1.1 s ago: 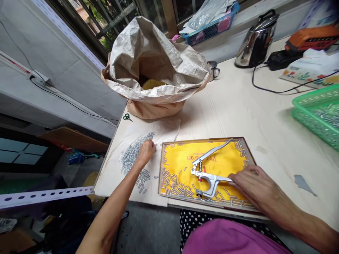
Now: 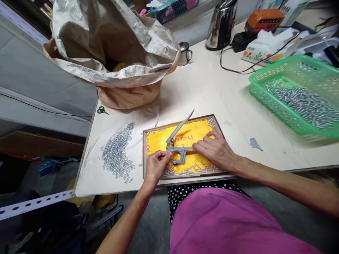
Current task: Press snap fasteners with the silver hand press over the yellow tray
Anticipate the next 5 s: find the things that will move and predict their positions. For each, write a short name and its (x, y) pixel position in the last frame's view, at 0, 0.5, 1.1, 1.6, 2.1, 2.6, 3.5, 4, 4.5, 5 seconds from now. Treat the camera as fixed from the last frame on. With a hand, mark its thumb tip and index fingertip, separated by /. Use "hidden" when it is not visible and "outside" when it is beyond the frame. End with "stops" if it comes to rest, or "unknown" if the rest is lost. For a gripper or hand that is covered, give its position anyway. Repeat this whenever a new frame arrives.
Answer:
silver hand press: (180, 149) (181, 146) (181, 147) (182, 147) (183, 147) (183, 146) (188, 143) (182, 151) (190, 151) (187, 151)
left hand: (175, 154)/(172, 156) (176, 155)/(175, 158) (177, 156)/(175, 160) (177, 156)/(176, 160) (177, 156)/(175, 160) (175, 155)/(174, 160) (189, 144)/(185, 134) (136, 132)/(138, 131) (141, 134)/(145, 136) (144, 142)/(144, 142)
right hand: (198, 147)/(196, 148) (197, 144)/(196, 146) (193, 150)/(184, 129) (195, 150)/(187, 130) (194, 149)/(187, 130) (195, 149)/(190, 131) (195, 144)/(194, 135) (201, 150)/(200, 155) (209, 155)/(207, 156) (205, 153)/(203, 158)

